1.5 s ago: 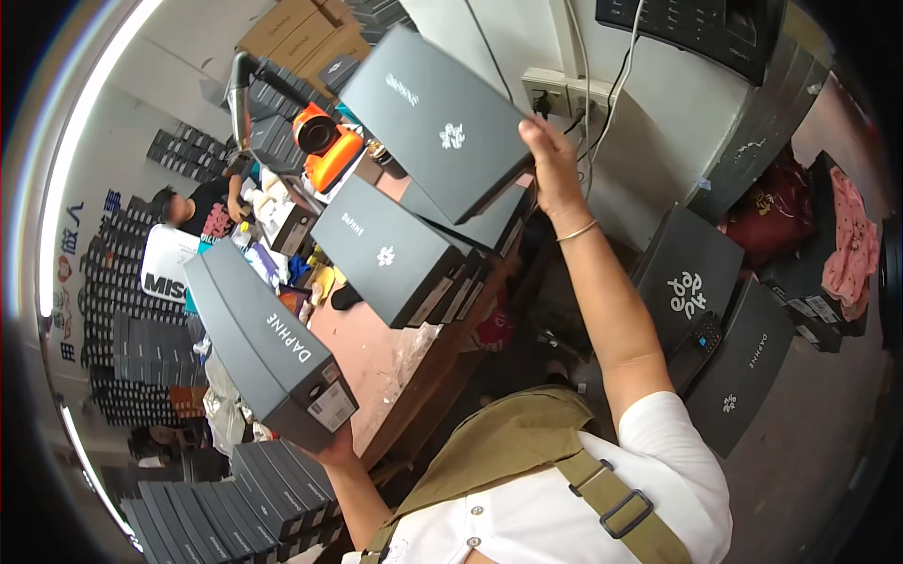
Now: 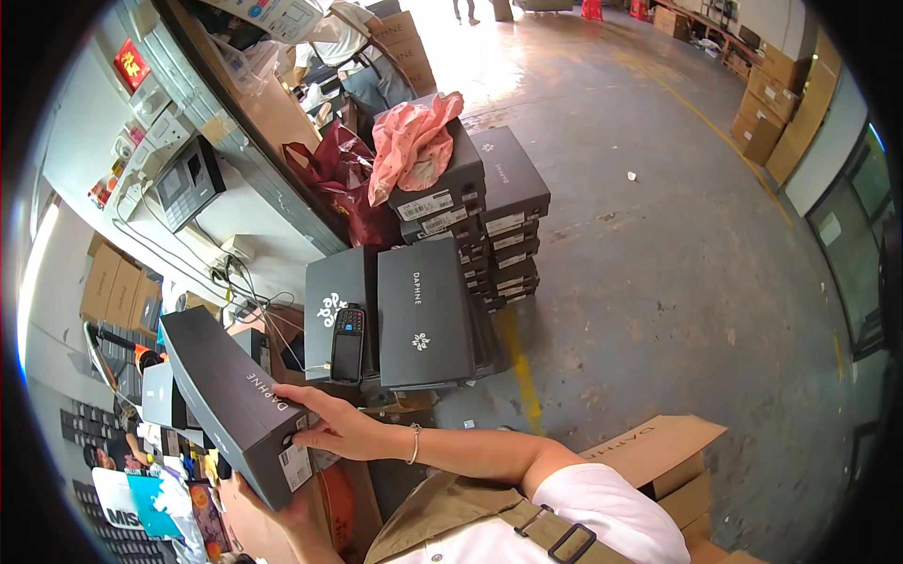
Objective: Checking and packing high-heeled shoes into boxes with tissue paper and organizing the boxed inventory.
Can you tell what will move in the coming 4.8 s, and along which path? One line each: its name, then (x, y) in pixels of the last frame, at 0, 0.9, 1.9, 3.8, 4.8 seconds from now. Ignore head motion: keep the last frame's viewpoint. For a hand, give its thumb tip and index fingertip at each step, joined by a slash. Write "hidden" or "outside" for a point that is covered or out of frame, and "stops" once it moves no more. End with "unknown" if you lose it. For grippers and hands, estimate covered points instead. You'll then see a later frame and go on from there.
dark gray Daphne shoe box: (240, 402) (189, 424) (175, 412) stops
dark gray Daphne shoe box: (234, 359) (234, 359) (220, 341) (164, 389) (162, 384)
left hand: (236, 477)/(246, 441) (189, 487)/(190, 460) (257, 355)/(236, 337) (178, 421)/(187, 433) unknown
right hand: (300, 440)/(275, 383) (403, 394)/(395, 393) (374, 366)/(374, 365) (324, 407)/(320, 403) outside

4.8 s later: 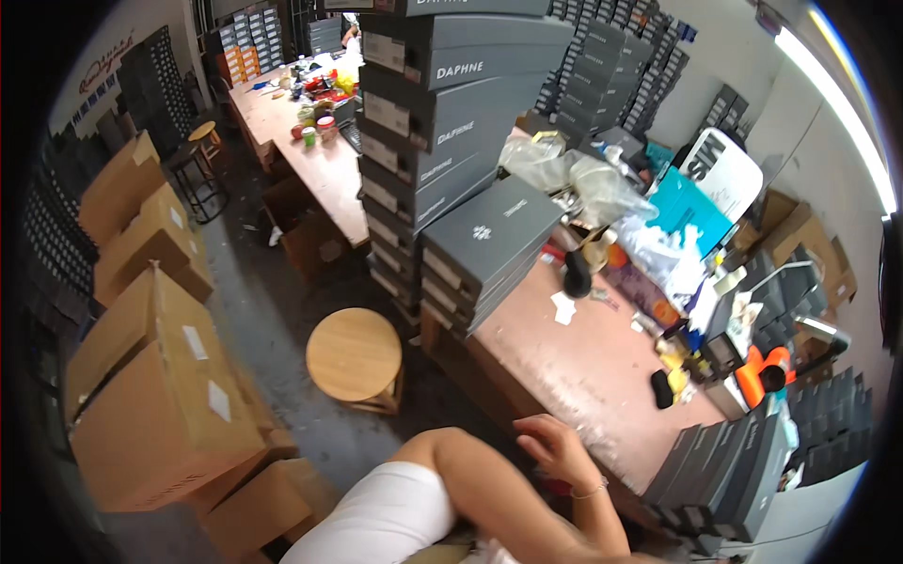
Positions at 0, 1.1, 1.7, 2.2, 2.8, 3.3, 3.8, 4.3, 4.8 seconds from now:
gray shoe box lid: (491, 226) (554, 359) (590, 359) (525, 335) stops
gray shoe box base: (473, 275) (528, 399) (571, 401) (605, 376) stops
silver glitter high-heeled shoe: hidden hidden hidden hidden hidden hidden hidden (679, 375) (657, 326)
white fabric shoe bag: hidden hidden hidden (612, 378) (616, 369) (611, 365) (606, 366) (679, 375) (657, 323)
right hand: (522, 438)/(522, 422) (571, 396)/(578, 397) (634, 398)/(613, 400) (598, 390)/(624, 368) (639, 379)/(633, 378) (632, 373)/(633, 367) (617, 365)/(621, 367) (692, 381)/(687, 376) (678, 342)/(674, 341)

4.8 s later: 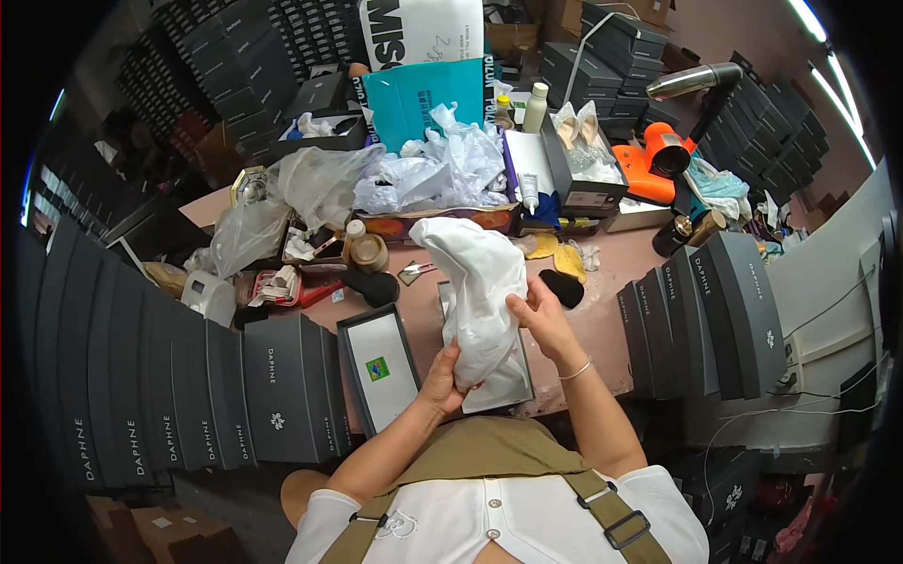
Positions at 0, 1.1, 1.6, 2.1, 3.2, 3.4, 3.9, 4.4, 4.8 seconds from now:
silver glitter high-heeled shoe: (477, 289) (485, 310) (450, 373) (456, 370) (439, 358) (433, 350) (444, 342) (445, 383) (452, 365)
white fabric shoe bag: (474, 289) (375, 339) (374, 352) stops
white tissue paper wrap: hidden (451, 281) (425, 325) (416, 306) hidden hidden hidden hidden hidden
left hand: (451, 339)/(475, 337) (396, 395)/(390, 376) (420, 349)/(444, 337) (419, 337)/(463, 341) (407, 350)/(453, 343) (397, 344)/(442, 336) (401, 337)/(436, 323) (395, 323)/(419, 325) (387, 338)/(420, 327)
right hand: (514, 294)/(512, 284) (519, 316)/(518, 314) (441, 354)/(436, 333) (468, 303)/(458, 290) (453, 225)/(453, 220) (449, 224)/(448, 218) (434, 349)/(428, 330) (407, 379)/(412, 360) (420, 374)/(429, 339)

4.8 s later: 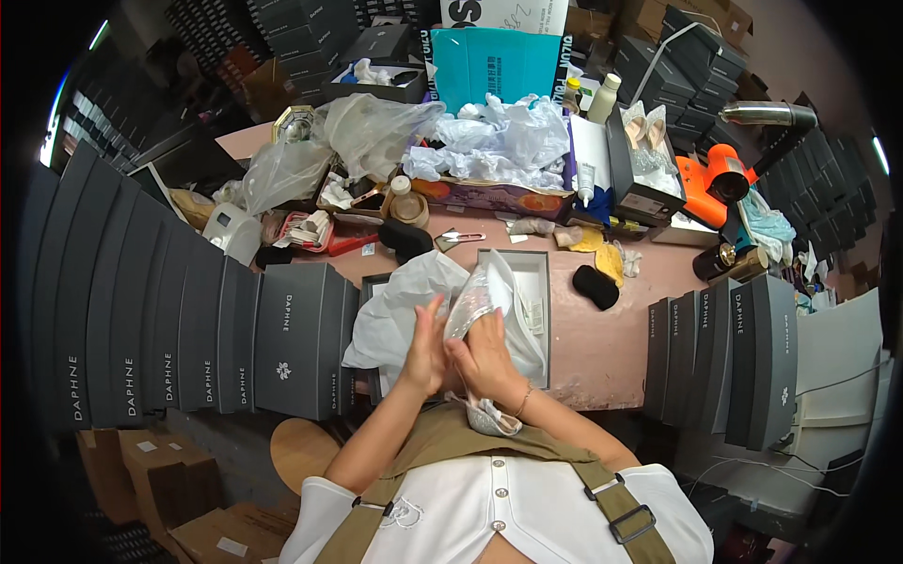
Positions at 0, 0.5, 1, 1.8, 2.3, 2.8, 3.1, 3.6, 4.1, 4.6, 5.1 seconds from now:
silver glitter high-heeled shoe: (477, 345) (458, 340) (448, 384) (445, 376) (434, 349) (431, 347) (438, 341) (444, 326) (417, 321) (396, 341) (403, 341)
silver glitter high-heeled shoe: hidden hidden hidden hidden hidden hidden hidden hidden hidden (511, 333) (460, 322)
white fabric shoe bag: (515, 317) (515, 317) (515, 317) (515, 317) (515, 317) (515, 317) (515, 317) (515, 317) (502, 309) (503, 327) (463, 319)
left hand: (415, 305)/(451, 298) (454, 329)/(467, 325) (442, 379)/(463, 387) (446, 362)/(461, 371) (443, 343)/(478, 337) (437, 328)/(484, 331) (471, 362)/(482, 349) (439, 323)/(458, 302) (396, 297)/(423, 296) (380, 312)/(402, 324) (407, 307)/(430, 293)
right hand: (443, 349)/(458, 313) (515, 348)/(504, 324) (500, 372)/(494, 328) (505, 355)/(499, 313) (487, 337)/(481, 315) (462, 395)/(454, 365) (476, 355)/(470, 345) (500, 310)/(484, 305) (500, 358)/(507, 338) (523, 348)/(509, 338) (499, 345)/(480, 323)

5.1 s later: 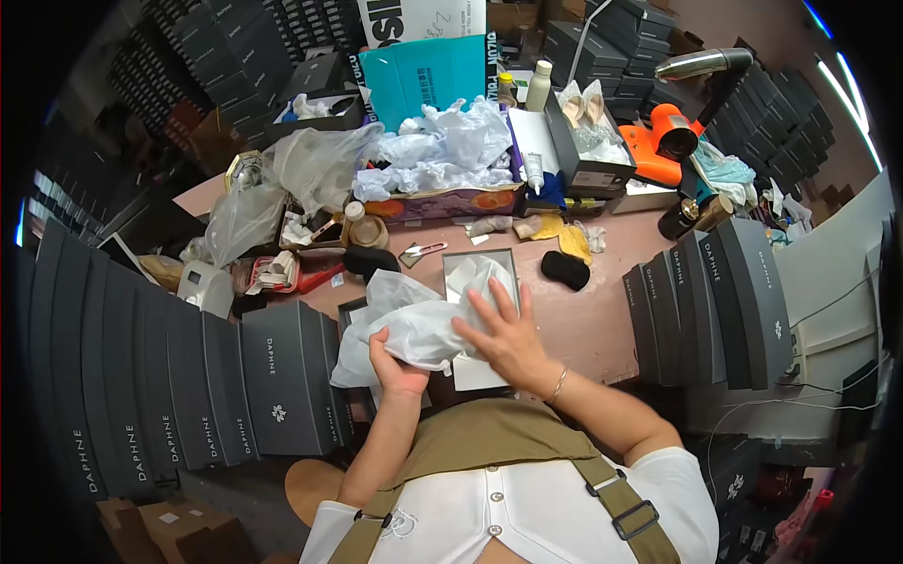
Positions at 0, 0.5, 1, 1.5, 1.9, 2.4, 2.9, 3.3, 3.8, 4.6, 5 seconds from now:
silver glitter high-heeled shoe: (437, 331) (450, 347) (473, 345) (524, 352) (554, 275) (487, 354) (484, 365) (477, 362) (459, 343) (461, 369) (457, 380)
white fabric shoe bag: (437, 327) (443, 344) (445, 329) (413, 283) (464, 320) (471, 294) stops
white tissue paper wrap: hidden hidden hidden hidden (545, 238) (477, 303) (480, 311) (502, 280) (505, 289) (507, 300) (507, 300)
left hand: (385, 326)/(404, 308) (379, 327)/(402, 310) (360, 293)/(369, 289) (333, 264)/(344, 249) (477, 376)/(476, 365) (450, 322)/(491, 323) (459, 324)/(504, 336) (447, 332)/(497, 338) (410, 319)/(463, 314) (406, 319)/(433, 314) (403, 327)/(429, 319)
right hand: (480, 345)/(457, 327) (498, 333)/(487, 317) (531, 404)/(508, 364) (560, 379)/(581, 363) (561, 338)/(587, 335) (492, 331)/(493, 318) (504, 299)/(504, 283) (512, 276)/(506, 270) (485, 337)/(487, 338) (423, 356)/(423, 340) (465, 375)/(448, 375)

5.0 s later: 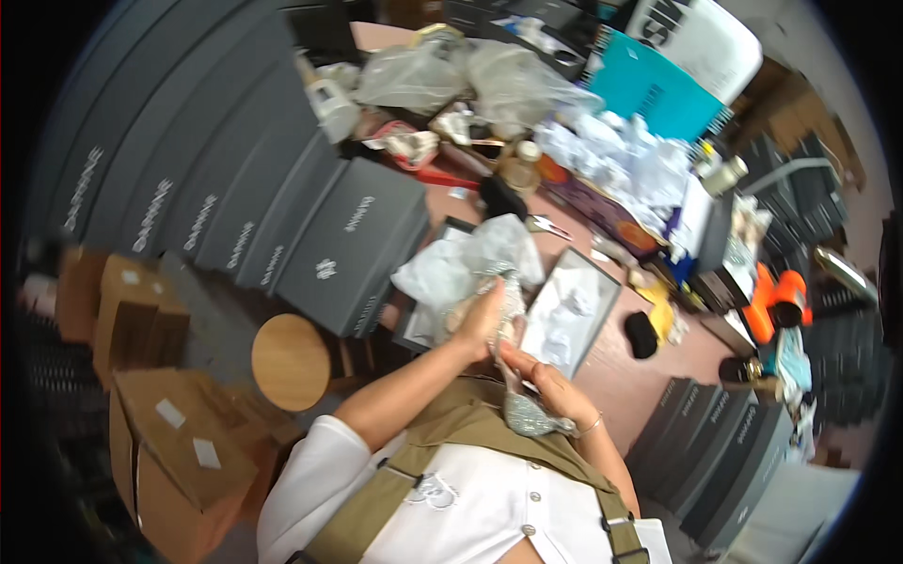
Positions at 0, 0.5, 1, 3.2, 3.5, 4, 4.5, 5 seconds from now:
silver glitter high-heeled shoe: (470, 303) (470, 303) (470, 303) (521, 310) (515, 315) (516, 313) (466, 278) (494, 279)
silver glitter high-heeled shoe: (511, 360) (517, 363) (515, 364) (566, 324) (564, 327) (562, 324) (558, 322) (548, 316)
left hand: (498, 280)/(522, 290) (508, 282)/(527, 290) (493, 280)/(516, 288) (515, 313)/(548, 318) (517, 287)/(549, 301) (517, 281)/(549, 296) (458, 321)/(481, 297) (549, 330)/(550, 333)
right hand: (529, 363)/(508, 351) (514, 321)/(516, 310) (507, 319)/(507, 316) (583, 342)/(560, 334) (591, 322)/(562, 322) (587, 315)/(560, 312) (552, 359)/(558, 336) (625, 329)/(630, 323)

